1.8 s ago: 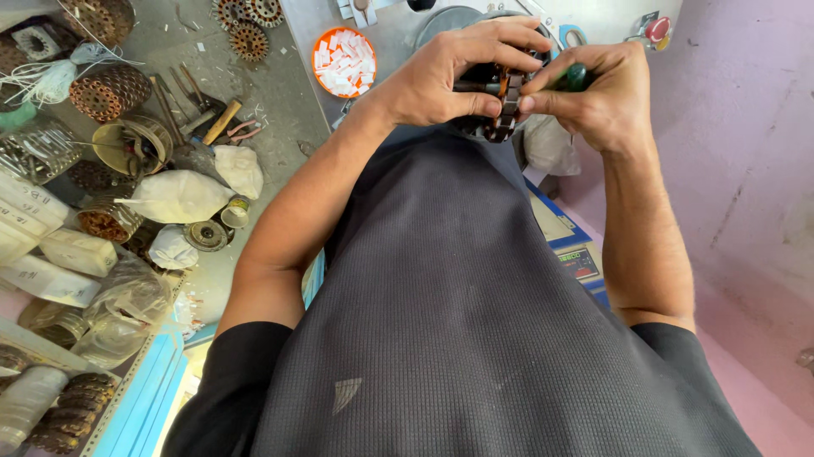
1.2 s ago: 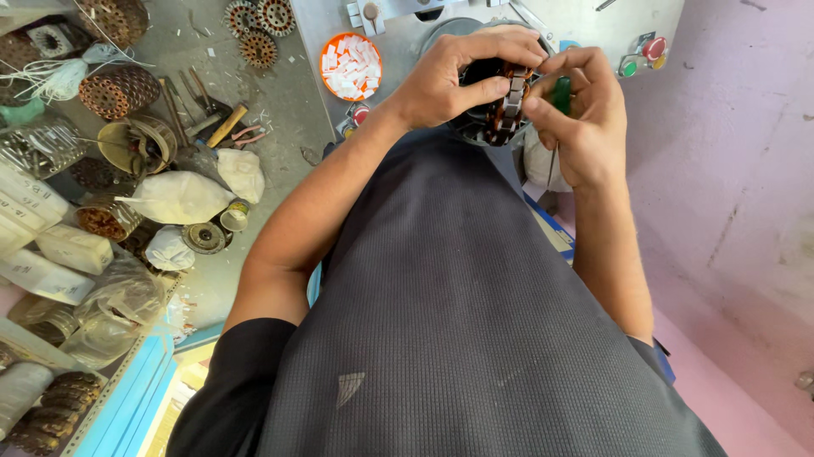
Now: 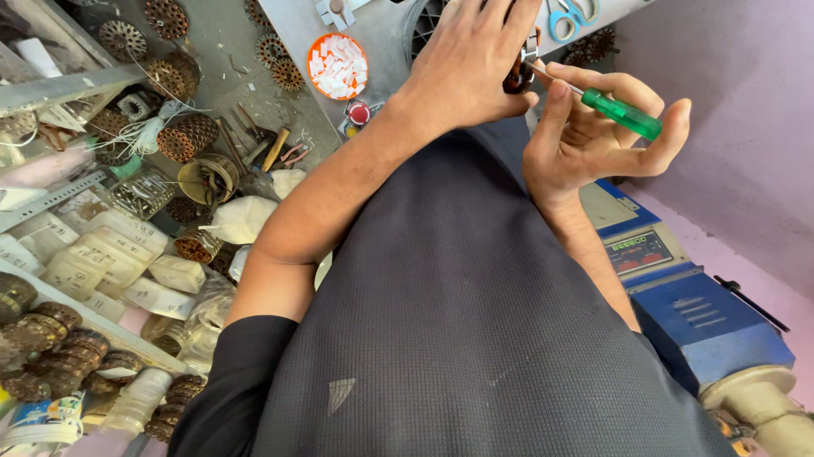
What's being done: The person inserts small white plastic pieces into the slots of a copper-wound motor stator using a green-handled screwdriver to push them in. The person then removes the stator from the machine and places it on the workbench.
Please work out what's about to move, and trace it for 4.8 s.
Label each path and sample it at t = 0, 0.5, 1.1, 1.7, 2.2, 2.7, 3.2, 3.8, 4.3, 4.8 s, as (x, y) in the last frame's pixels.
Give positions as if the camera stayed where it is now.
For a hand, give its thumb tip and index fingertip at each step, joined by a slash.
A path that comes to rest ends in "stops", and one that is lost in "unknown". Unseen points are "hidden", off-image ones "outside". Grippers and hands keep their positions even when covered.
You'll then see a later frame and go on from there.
green-handled screwdriver: (594, 99) (579, 109) (567, 99) (509, 71) (517, 17) outside (577, 10) (550, 9) (531, 63) (487, 122)
copper-wound stator with shaft: (523, 57) (526, 55) (476, 57) (462, 58) (462, 67) (456, 65) (456, 40) stops
small white plastic piece: hidden hidden hidden hidden hidden hidden hidden hidden (382, 72) (421, 111)
left hand: (527, 98)/outside (537, 98)/outside (492, 103)/outside (450, 62)/(472, 13) (443, 53)/(461, 19) (431, 57)/(445, 19) (334, 41)/(326, 26) (332, 76)/(323, 72) (380, 91)/(372, 81) (412, 120)/(403, 101)
right hand: (565, 78)/(686, 108) (552, 84)/(638, 127) (534, 82)/(667, 89) (485, 62)/(535, 81) (480, 29)/outside (472, 9)/outside outside (525, 16)/(512, 3) (481, 89)/(480, 60) (436, 108)/(439, 95)

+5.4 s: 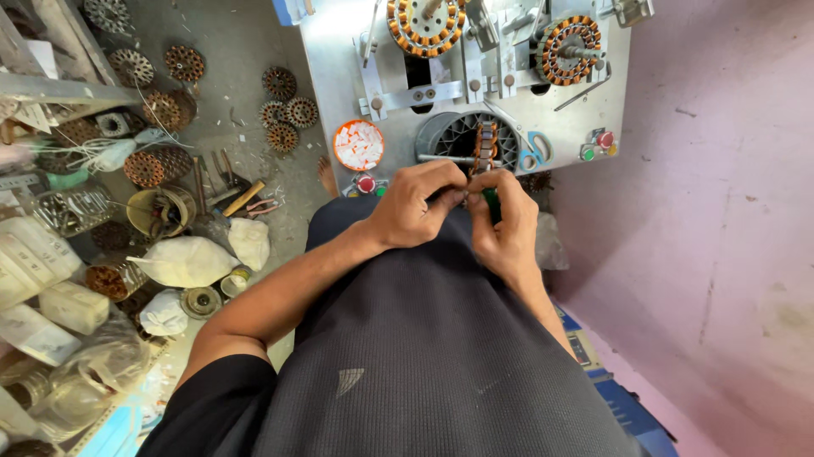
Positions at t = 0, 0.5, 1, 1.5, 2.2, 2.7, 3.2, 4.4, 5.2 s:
green-handled screwdriver: (491, 203) (531, 182) (519, 174) (516, 173) (500, 152) (522, 143) (517, 140) (536, 161) (523, 157)
copper-wound stator with shaft: (486, 152) (486, 152) (477, 151) (477, 154) (476, 150) (477, 150) (470, 153) (471, 142) (474, 148)
small white plastic piece: (466, 189) (499, 170) (493, 147) (488, 148) (477, 139) (479, 146) hidden hidden hidden
left hand: (460, 193)/(459, 185) (491, 172)/(487, 162) (466, 145)/(483, 112) (467, 140)/(488, 121) (468, 141)/(482, 120) (466, 148)/(480, 124) (459, 172)/(482, 128) (479, 185)/(493, 98) (459, 143)/(480, 112)
right hand: (475, 191)/(478, 183) (499, 175)/(507, 164) (494, 152)/(504, 148) (491, 152)/(499, 150) (486, 144)/(485, 139) (481, 150)/(487, 142) (480, 153)/(486, 145) (519, 158)/(578, 148) (506, 155)/(549, 156)

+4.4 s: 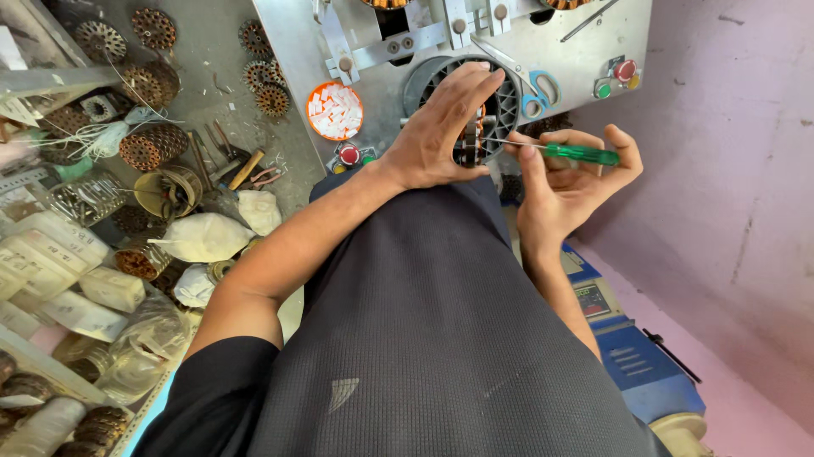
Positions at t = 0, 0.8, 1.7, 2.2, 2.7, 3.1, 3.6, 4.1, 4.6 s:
green-handled screwdriver: (552, 149) (534, 152) (567, 139) (570, 135) (567, 130) (552, 124) (527, 138) (634, 126) (575, 143)
copper-wound stator with shaft: (473, 127) (477, 138) (471, 132) (471, 132) (471, 132) (471, 132) (472, 149) (480, 129) (480, 129)
left hand: (486, 173)/(496, 76) (459, 129)/(482, 91) (409, 26)/(387, 26) (402, 16)/(388, 24) (418, 21)/(398, 6) (462, 129)/(486, 99) (469, 145)/(487, 122) (344, 121)/(340, 109) (332, 126)/(326, 122)
right hand: (531, 145)/(604, 131) (514, 148)/(565, 154) (541, 128)/(605, 133) (548, 126)/(609, 130) (546, 121)/(608, 118) (528, 116)/(597, 100) (501, 139)/(530, 120) (609, 112)/(700, 102) (555, 130)/(622, 111)

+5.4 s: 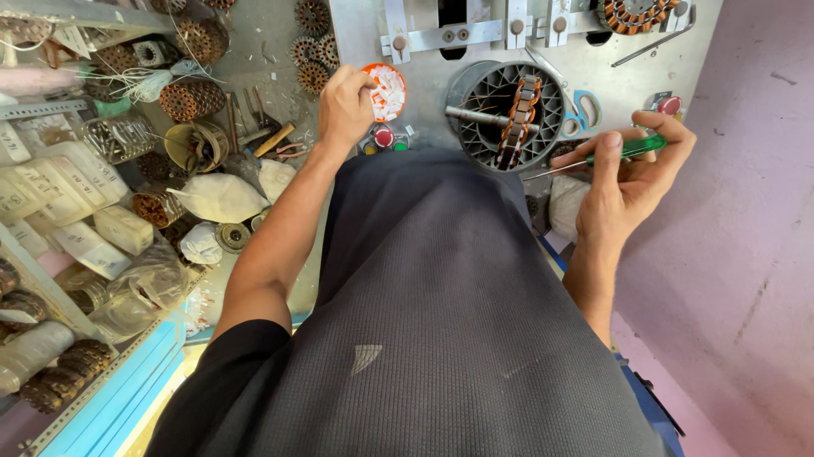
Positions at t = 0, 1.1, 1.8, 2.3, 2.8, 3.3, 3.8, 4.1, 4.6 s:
green-handled screwdriver: (595, 159) (547, 173) (564, 180) (554, 172) (560, 183) (555, 178) (557, 173) (552, 167) (573, 140)
copper-wound stator with shaft: (519, 121) (519, 121) (519, 121) (519, 121) (519, 121) (519, 121) (525, 139) stops
small white plastic piece: hidden (487, 146) (525, 150) (523, 154) (523, 160) (526, 147) (538, 136) stops
left hand: (363, 87)/(369, 86) (473, 143)/(479, 108) (511, 153)/(513, 144) (516, 153)/(520, 144) (514, 162)/(516, 149) (516, 150)/(518, 131) (518, 123)/(549, 105) (525, 130)/(548, 114) (522, 135)/(542, 117)
right hand: (612, 130)/(638, 126) (507, 161)/(521, 145) (532, 149)/(540, 144) (530, 150)/(539, 148) (523, 166)/(539, 159) (530, 149)/(540, 146) (540, 142)/(552, 139) (540, 144)/(546, 140) (532, 140)/(543, 133)

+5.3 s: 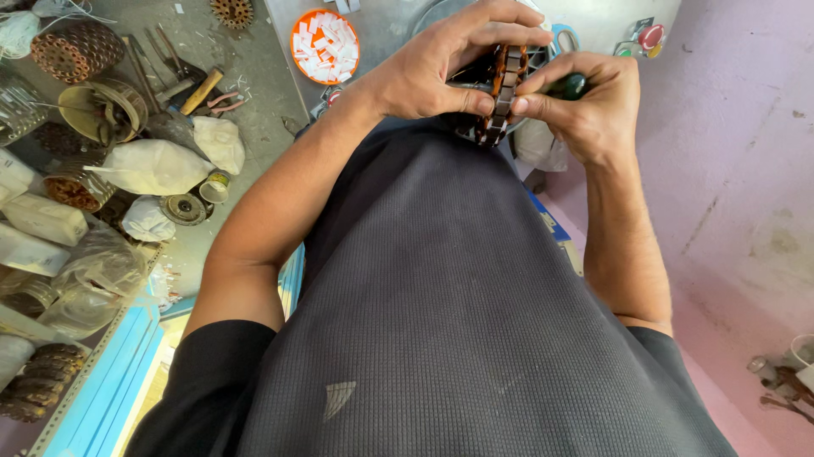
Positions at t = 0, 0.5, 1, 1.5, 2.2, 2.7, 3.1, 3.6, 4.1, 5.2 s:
green-handled screwdriver: (566, 90) (550, 109) (607, 98) (597, 121) (611, 132) (577, 146) (587, 96) (621, 65) (702, 182) hidden
copper-wound stator with shaft: (505, 89) (509, 78) (525, 92) (531, 99) (532, 97) (540, 99) (548, 103) (561, 106) (595, 94) (595, 94)
left hand: (491, 119)/(529, 36) (491, 128)/(528, 7) (502, 105)/(558, 2) (524, 102)/(566, 17) (513, 140)/(569, 18) (506, 86)/(545, 52) (511, 94)/(541, 61) (519, 94)/(545, 70) (422, 47)/(418, 39) (382, 164)/(378, 162)
right hand: (511, 98)/(526, 86) (522, 83)/(549, 53) (589, 98)/(700, 74) (559, 102)/(694, 132) (579, 110)/(697, 159) (553, 123)/(625, 175) (560, 92)/(654, 90) (589, 70)/(720, 28) (671, 161)/(811, 160) (554, 197)/(540, 185)

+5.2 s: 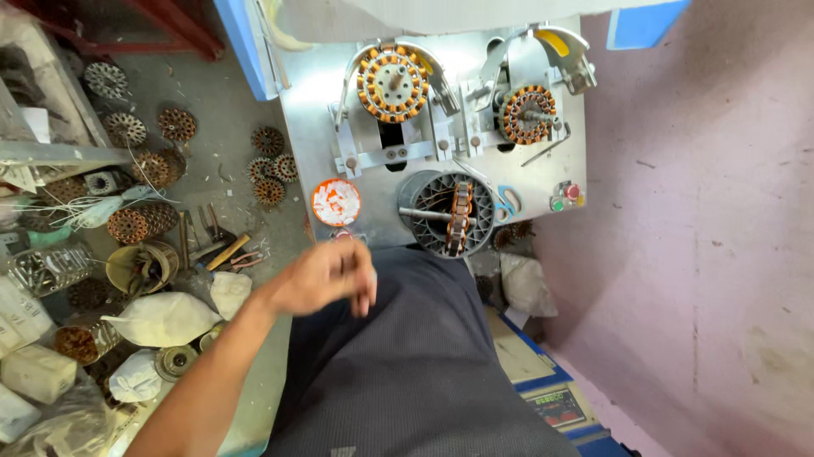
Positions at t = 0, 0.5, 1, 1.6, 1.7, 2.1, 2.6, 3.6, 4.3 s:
green-handled screwdriver: hidden hidden (528, 300) (508, 289) (499, 285) (513, 285) (506, 289) (502, 285) (511, 247)
copper-wound stator with shaft: (460, 216) (460, 216) (460, 216) (460, 216) (460, 216) (460, 216) (460, 216) (468, 230) (465, 235)
small white plastic piece: hidden hidden (475, 267) (473, 257) (472, 259) (473, 253) (473, 257) (481, 247) hidden
left hand: (362, 281)/(359, 282) (306, 374)/(301, 366) (473, 264)/(468, 254) (463, 257)/(466, 252) (462, 258)/(465, 256) (465, 257)/(466, 246) (464, 257)/(464, 249) (480, 260)/(489, 217) (468, 248)/(484, 228)
right hand: (517, 323)/(505, 313) (534, 331)/(529, 319) (480, 267)/(489, 262) (482, 255)/(487, 253) (480, 257)/(483, 252) (480, 255)/(485, 250) (475, 257)/(483, 254) (481, 251)/(490, 250) (480, 246)/(487, 241)

